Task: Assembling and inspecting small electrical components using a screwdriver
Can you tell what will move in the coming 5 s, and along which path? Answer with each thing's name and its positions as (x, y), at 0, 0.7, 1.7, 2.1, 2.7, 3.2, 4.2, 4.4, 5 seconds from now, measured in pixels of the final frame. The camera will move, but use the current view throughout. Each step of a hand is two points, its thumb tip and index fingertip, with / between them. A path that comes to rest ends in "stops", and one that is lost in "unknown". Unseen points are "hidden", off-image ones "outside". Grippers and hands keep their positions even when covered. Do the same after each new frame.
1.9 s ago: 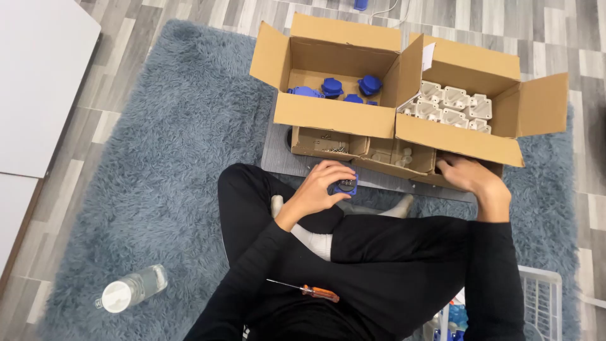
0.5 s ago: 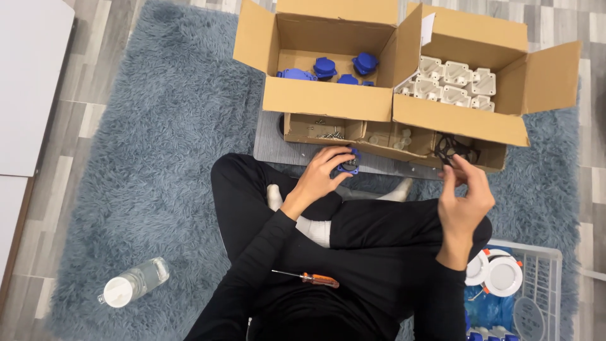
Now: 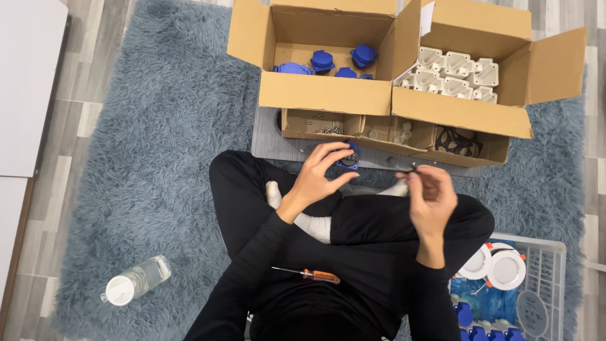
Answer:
black rubber gasket: (409, 170) (369, 175) (357, 176) (355, 166) (352, 157) stops
left hand: (357, 174)/(354, 151) (355, 175)/(357, 171) (347, 178)/(348, 177) (343, 170)/(345, 171) (342, 162)/(345, 162) (342, 160)/(344, 161) (345, 171)/(341, 158) (349, 172)/(344, 149) (348, 171)/(342, 149)
right hand: (413, 175)/(418, 169) (376, 179)/(382, 166) (364, 181)/(366, 179) (363, 171)/(363, 170) (361, 162)/(361, 161) (358, 162)/(357, 161) (358, 167)/(356, 166) stops

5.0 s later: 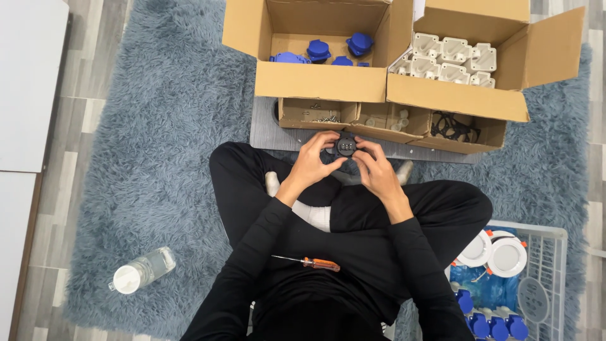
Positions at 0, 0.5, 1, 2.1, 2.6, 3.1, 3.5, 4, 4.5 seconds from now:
blue socket with flip lid: (347, 146) (346, 146) (346, 141) (347, 167) (346, 170) (350, 168) (349, 167) (327, 175) (314, 177)
black rubber gasket: (347, 145) (346, 146) (346, 141) (347, 168) (346, 171) (349, 168) (348, 168) (326, 176) (318, 178)
white socket housing: (483, 57) (483, 57) (483, 57) (483, 57) (483, 57) (483, 57) (483, 57) (483, 57) (496, 52)
left hand: (345, 159)/(339, 137) (346, 159)/(337, 137) (345, 156)/(337, 131) (342, 177)/(344, 156) (337, 167)/(340, 161) (335, 175)/(342, 154) (334, 179)/(339, 153) (313, 181)/(322, 159) (307, 185)/(316, 162)
right hand: (354, 156)/(353, 154) (355, 157)/(357, 155) (353, 152)/(354, 151) (356, 161)/(356, 157) (355, 164)/(356, 159) (359, 161)/(360, 156) (358, 164)/(358, 157) (390, 141)/(385, 128) (497, 69)/(502, 63)

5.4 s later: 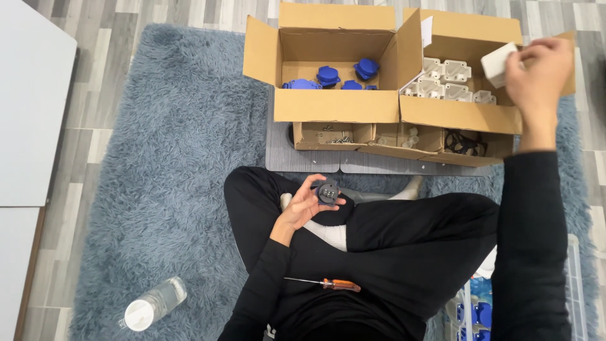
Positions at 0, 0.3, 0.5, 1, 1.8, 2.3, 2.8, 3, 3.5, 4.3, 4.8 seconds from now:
blue socket with flip lid: (328, 192) (327, 191) (323, 196) (329, 210) (359, 225) (358, 222) (354, 221) (337, 216) (313, 202) stops
black rubber gasket: (328, 192) (327, 191) (324, 196) (333, 210) hidden hidden hidden hidden hidden hidden hidden
white socket housing: (499, 64) (497, 120) (447, 181) (376, 215) (361, 229) (361, 227) (356, 226) (341, 216) (321, 197) (319, 193) (323, 191)
left hand: (317, 198)/(323, 178) (323, 200)/(323, 176) (326, 212)/(322, 179) (336, 229)/(334, 191) (367, 243)/(367, 215) (366, 244)/(366, 213) (364, 257)/(363, 204) (350, 223)/(343, 183) (324, 200)/(318, 174) (328, 205)/(318, 174) (328, 205)/(315, 176)
right hand: (519, 54)/(518, 62) (534, 120)/(515, 106) (496, 182)/(454, 160) (397, 214)/(367, 196) (347, 237)/(359, 202) (347, 234)/(362, 200) (345, 230)/(357, 199) (334, 222)/(342, 195) (369, 149)/(376, 134) (371, 124)/(379, 131) (388, 130)/(384, 122)

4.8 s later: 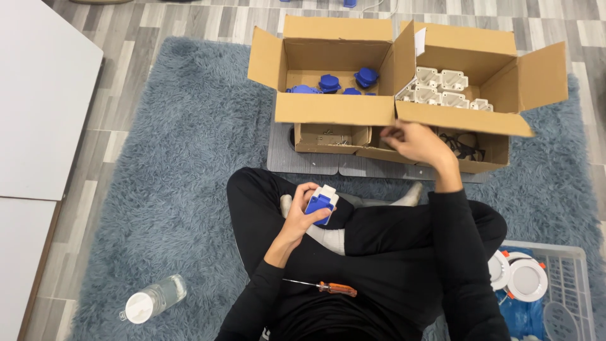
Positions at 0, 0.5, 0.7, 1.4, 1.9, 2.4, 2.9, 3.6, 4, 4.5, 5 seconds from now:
blue socket with flip lid: (319, 208) (315, 200) (317, 201) (327, 207) (340, 218) (350, 215) (343, 176) (344, 169) (341, 171) (344, 166) (349, 152)
white socket housing: (325, 198) (326, 198) (326, 200) (334, 205) (342, 208) (348, 204) (343, 178) (341, 174) (339, 177) (343, 171) (347, 158)
small translucent plug: hidden (351, 198) (342, 204) (348, 208) (357, 212) hidden hidden hidden hidden hidden hidden
orange-handled screwdriver: (326, 287) (326, 287) (326, 287) (326, 287) (326, 287) (326, 287) (324, 286) (336, 281) (374, 250) (391, 154) (365, 130)
left hand: (331, 212)/(319, 185) (324, 197)/(324, 185) (325, 198)/(324, 185) (337, 208)/(334, 191) (354, 231)/(346, 203) (363, 227)/(351, 195) (351, 186)/(340, 161) (353, 183)/(335, 155) (353, 180)/(334, 154) (350, 179)/(335, 154) (347, 180)/(331, 155)
right hand: (388, 142)/(385, 135) (356, 204)/(348, 193) (344, 212)/(340, 202) (348, 213)/(348, 207) (352, 220)/(356, 214) (365, 206)/(358, 211) (342, 291)/(337, 292) (347, 291)/(345, 275) (394, 248)/(398, 230) (399, 158)/(425, 148) (367, 137)/(385, 125)

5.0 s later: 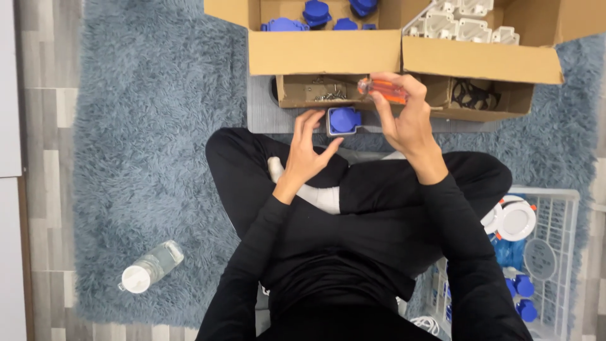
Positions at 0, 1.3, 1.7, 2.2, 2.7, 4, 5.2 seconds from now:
orange-handled screwdriver: (367, 86) (436, 118) (444, 121) (459, 113) (441, 78) (386, 90) (383, 85)
small metal screw: hidden (316, 105) (326, 120) (351, 138) (368, 113) (359, 120) (357, 117)
left hand: (342, 139)/(323, 111) (318, 113)/(321, 102) (322, 123)/(328, 115) (360, 144)/(358, 119) (361, 128)/(351, 113) (358, 133)/(351, 116) (357, 130)/(350, 114)
right hand: (368, 92)/(391, 77) (466, 112)/(494, 102) (466, 115)/(499, 93) (472, 92)/(534, 51) (447, 53)/(486, 19) (385, 76)/(378, 21) (367, 66)/(381, 13)

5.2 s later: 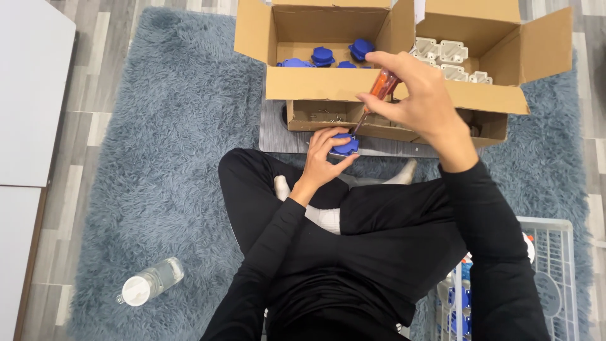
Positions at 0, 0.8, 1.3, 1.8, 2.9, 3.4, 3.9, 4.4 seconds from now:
orange-handled screwdriver: (371, 102) (371, 101) (371, 102) (369, 103) (371, 105) (372, 109) (370, 110) (384, 95)
right hand: (361, 96)/(370, 54) (359, 85)/(372, 51) (370, 104)/(366, 53) (378, 100)/(358, 49) (363, 102)/(366, 61) (379, 111)/(362, 68) (364, 112)/(377, 77) (398, 92)/(418, 68)

